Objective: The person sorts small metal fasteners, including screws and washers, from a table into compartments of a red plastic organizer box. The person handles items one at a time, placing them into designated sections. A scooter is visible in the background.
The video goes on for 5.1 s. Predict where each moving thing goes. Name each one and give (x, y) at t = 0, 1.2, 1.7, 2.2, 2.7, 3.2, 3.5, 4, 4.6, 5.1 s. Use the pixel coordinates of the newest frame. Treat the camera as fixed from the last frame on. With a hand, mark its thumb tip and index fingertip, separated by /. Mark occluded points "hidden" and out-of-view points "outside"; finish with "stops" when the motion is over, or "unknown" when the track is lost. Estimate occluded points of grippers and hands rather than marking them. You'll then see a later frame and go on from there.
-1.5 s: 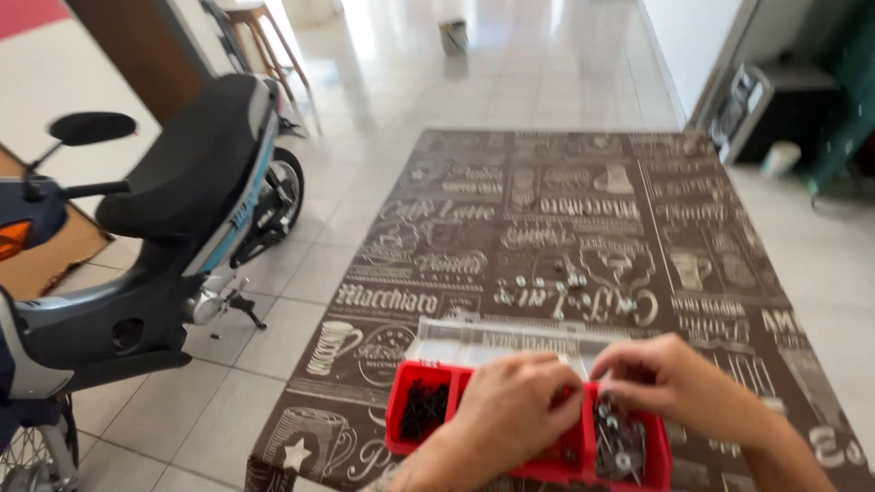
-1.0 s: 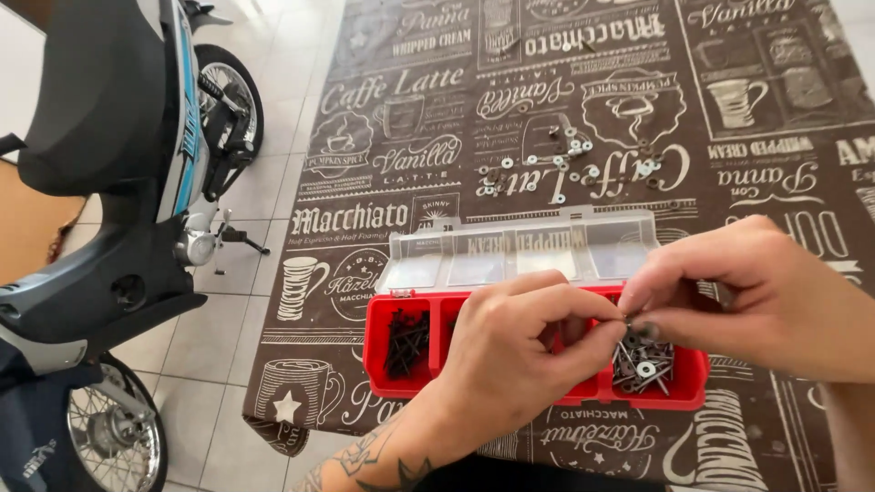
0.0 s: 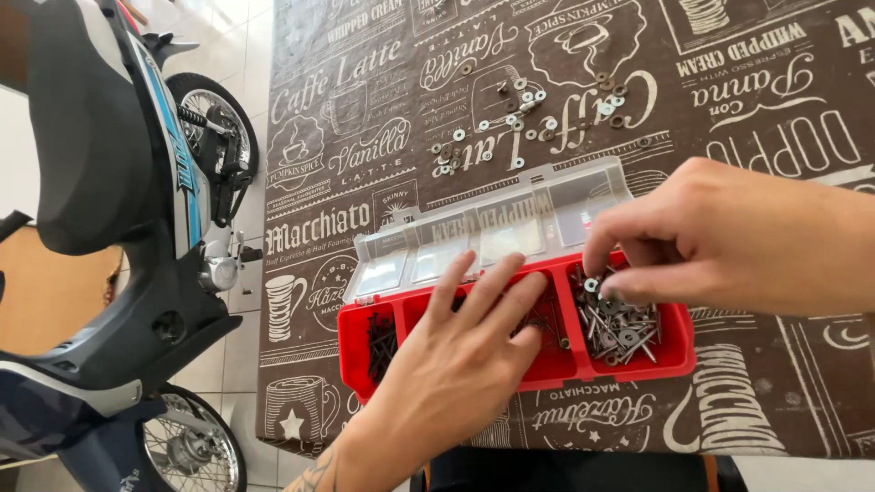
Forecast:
small silver washer: hidden hidden (522, 352) (604, 307) hidden hidden hidden hidden hidden hidden
left hand: (514, 345)/(510, 350) (521, 340)/(519, 347) (521, 346)/(521, 341) (600, 320)/(588, 323) (504, 339)/(506, 353) (518, 339)/(518, 352) (518, 341)/(519, 350) (561, 342)/(536, 369) (669, 433)/(621, 314) (409, 232)/(388, 155)
right hand: (604, 289)/(612, 293) (598, 277)/(592, 281) (587, 290)/(585, 299) (600, 240)/(587, 252) (587, 257)/(571, 260) (587, 247)/(576, 262) (585, 251)/(574, 266) (585, 235)/(582, 247) (592, 180)/(608, 205) (617, 151)/(606, 166)

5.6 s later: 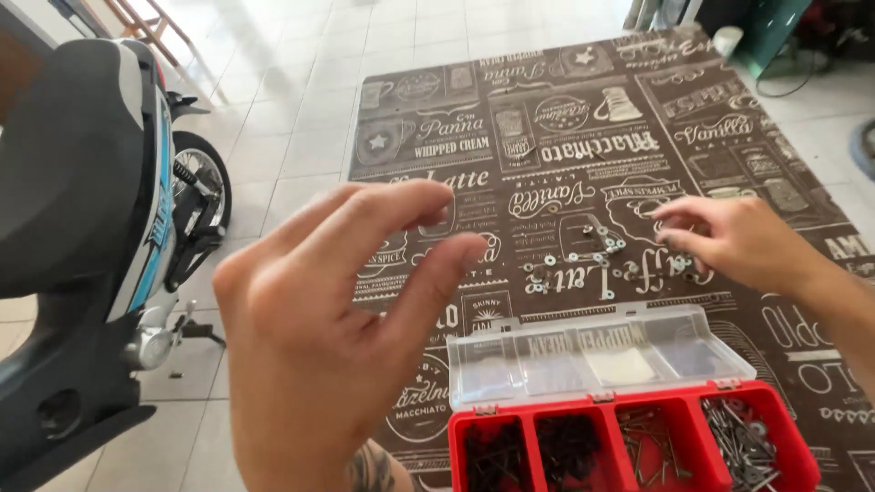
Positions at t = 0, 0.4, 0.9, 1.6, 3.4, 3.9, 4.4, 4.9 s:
long metal screw: hidden hidden hidden (527, 156) hidden hidden hidden (681, 356)
left hand: (481, 241)/(448, 202) (362, 305)/(341, 233) (315, 319)/(296, 251) (331, 311)/(310, 237) (250, 425)/(326, 262) (352, 472)/(448, 253) (665, 380)/(670, 343) (657, 352)/(630, 371)
right hand: (664, 243)/(652, 223) (594, 158)/(598, 151) (519, 157)/(517, 160) (556, 151)/(521, 150) unknown

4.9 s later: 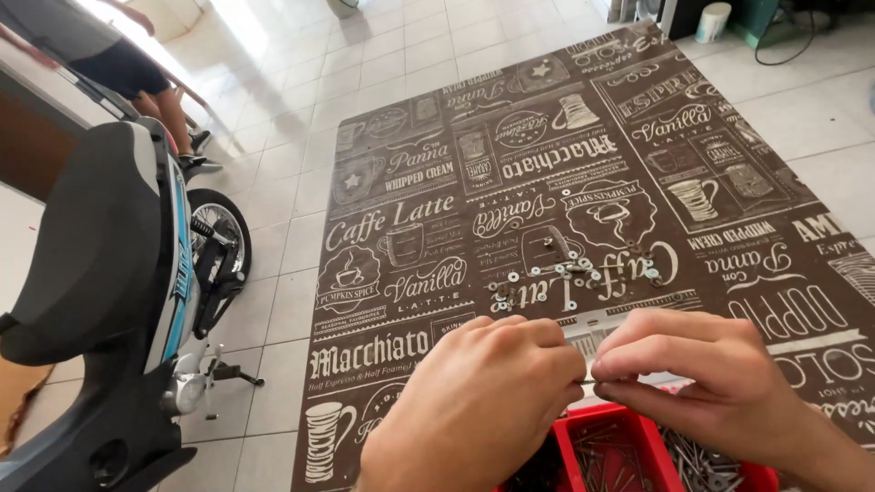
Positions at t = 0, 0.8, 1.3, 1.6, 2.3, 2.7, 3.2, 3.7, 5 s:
long metal screw: (588, 381) (606, 420) (694, 443) hidden hidden hidden hidden hidden hidden
small metal washer: hidden hidden hidden hidden (626, 271) (613, 277) (626, 285) (602, 348) hidden
left hand: (572, 378)/(550, 398) (556, 373)/(536, 366) (525, 353)/(503, 315) (514, 275)/(497, 299) (509, 264)/(502, 268) (523, 279)/(512, 277) (543, 304)/(520, 314) (588, 344)/(577, 367) (500, 299)/(500, 283)
right hand: (600, 387)/(597, 373) (612, 403)/(610, 407) (692, 434)/(712, 445) (655, 318)/(648, 322) (625, 270)/(628, 263) (610, 277)/(621, 280) (630, 294)/(623, 289) (612, 366)/(610, 353) (601, 399)/(605, 403)

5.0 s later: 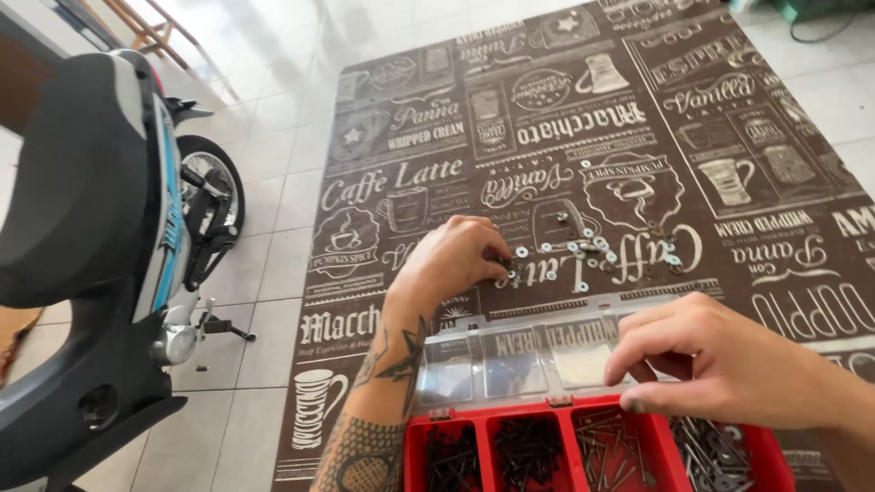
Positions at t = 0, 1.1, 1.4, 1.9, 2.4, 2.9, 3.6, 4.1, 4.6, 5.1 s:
short metal screw: (511, 269) (491, 260) (550, 259) (638, 318) hidden hidden hidden hidden hidden hidden
small dark fastener: hidden hidden hidden hidden hidden hidden (487, 285) (561, 316) (654, 343) (656, 372)
left hand: (507, 279)/(508, 262) (481, 266)/(486, 280) (551, 267)/(558, 260) (634, 321)/(635, 307) (596, 416)/(598, 369) (521, 295)/(516, 301) (480, 290)/(483, 289) (560, 317)/(564, 319) (661, 344)/(667, 341) (659, 381)/(658, 372)
right hand: (614, 398)/(616, 400) (619, 309)/(604, 286) (617, 312)/(604, 289) (642, 327)/(643, 307) (701, 344)/(709, 360) (691, 383)/(690, 388) (594, 398)/(594, 393) (589, 357)/(589, 346) (641, 352)/(640, 334) (661, 377)/(653, 373)

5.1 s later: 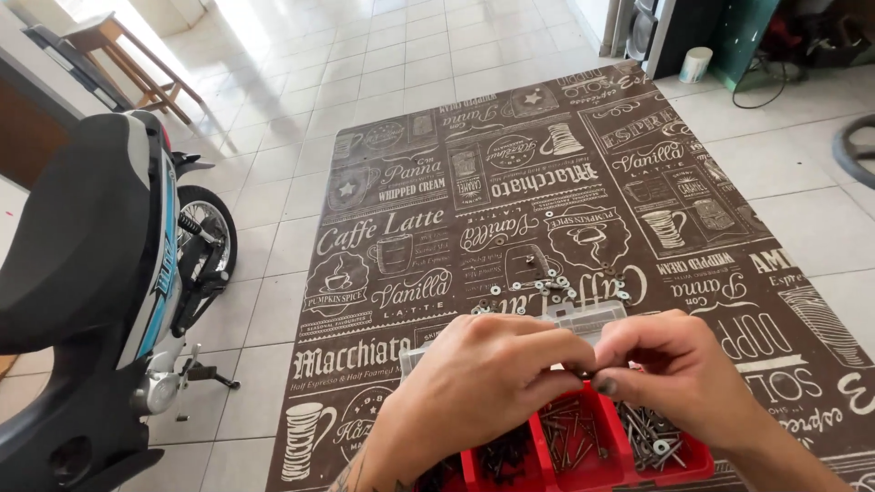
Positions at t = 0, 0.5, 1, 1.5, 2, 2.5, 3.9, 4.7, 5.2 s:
small metal washer: hidden hidden (484, 301) (493, 298) (575, 343) (585, 341) hidden hidden hidden
dark metal washer: hidden hidden hidden hidden hidden hidden (474, 296) (584, 357) (585, 355)
left hand: (586, 379)/(585, 372) (539, 318)/(534, 313) (476, 309)/(480, 311) (490, 305)/(493, 313) (579, 351)/(576, 347) (583, 336)/(586, 337) (463, 296)/(472, 304) (568, 353)/(574, 356) (583, 366)/(580, 351)
right hand: (594, 381)/(590, 379) (632, 405)/(651, 418) (607, 353)/(600, 349) (595, 340)/(583, 331) (571, 352)/(568, 376) (582, 349)/(578, 343) (588, 365)/(592, 367) (583, 353)/(584, 366) (593, 351)/(581, 359)

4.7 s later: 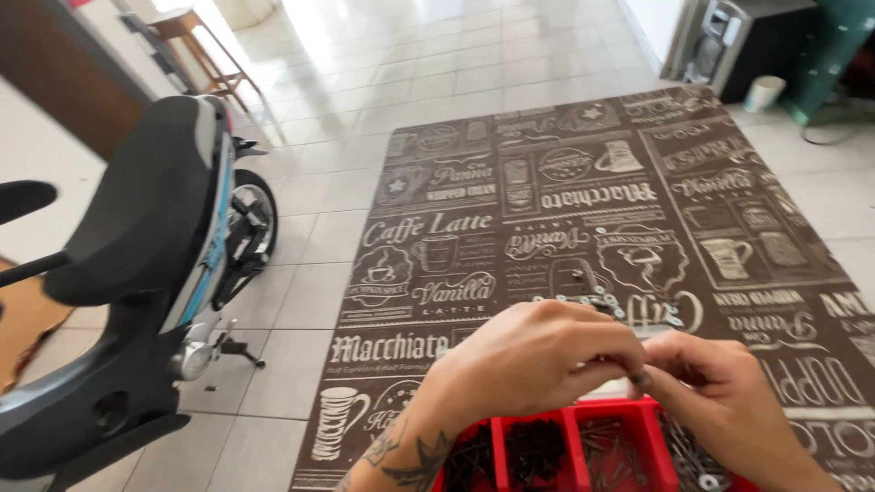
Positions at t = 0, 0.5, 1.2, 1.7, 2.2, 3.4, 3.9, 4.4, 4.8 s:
shiny silver washer: hidden hidden hidden hidden (520, 465) (560, 410) (556, 411) (559, 409) (561, 417)
left hand: (626, 368)/(631, 372) (641, 383)/(638, 368) (554, 315)/(551, 317) (527, 298)/(543, 306) (548, 471)/(545, 475) (543, 423)/(549, 422) (547, 428)/(554, 416) (548, 422)/(558, 412) (556, 432)/(559, 421)
right hand: (633, 373)/(631, 387) (646, 372)/(631, 378) (675, 403)/(716, 415) (635, 382)/(650, 396) (594, 399)/(602, 400) (577, 410)/(571, 386) (572, 417)/(573, 392) (575, 414)/(564, 401) (576, 415)/(568, 411)

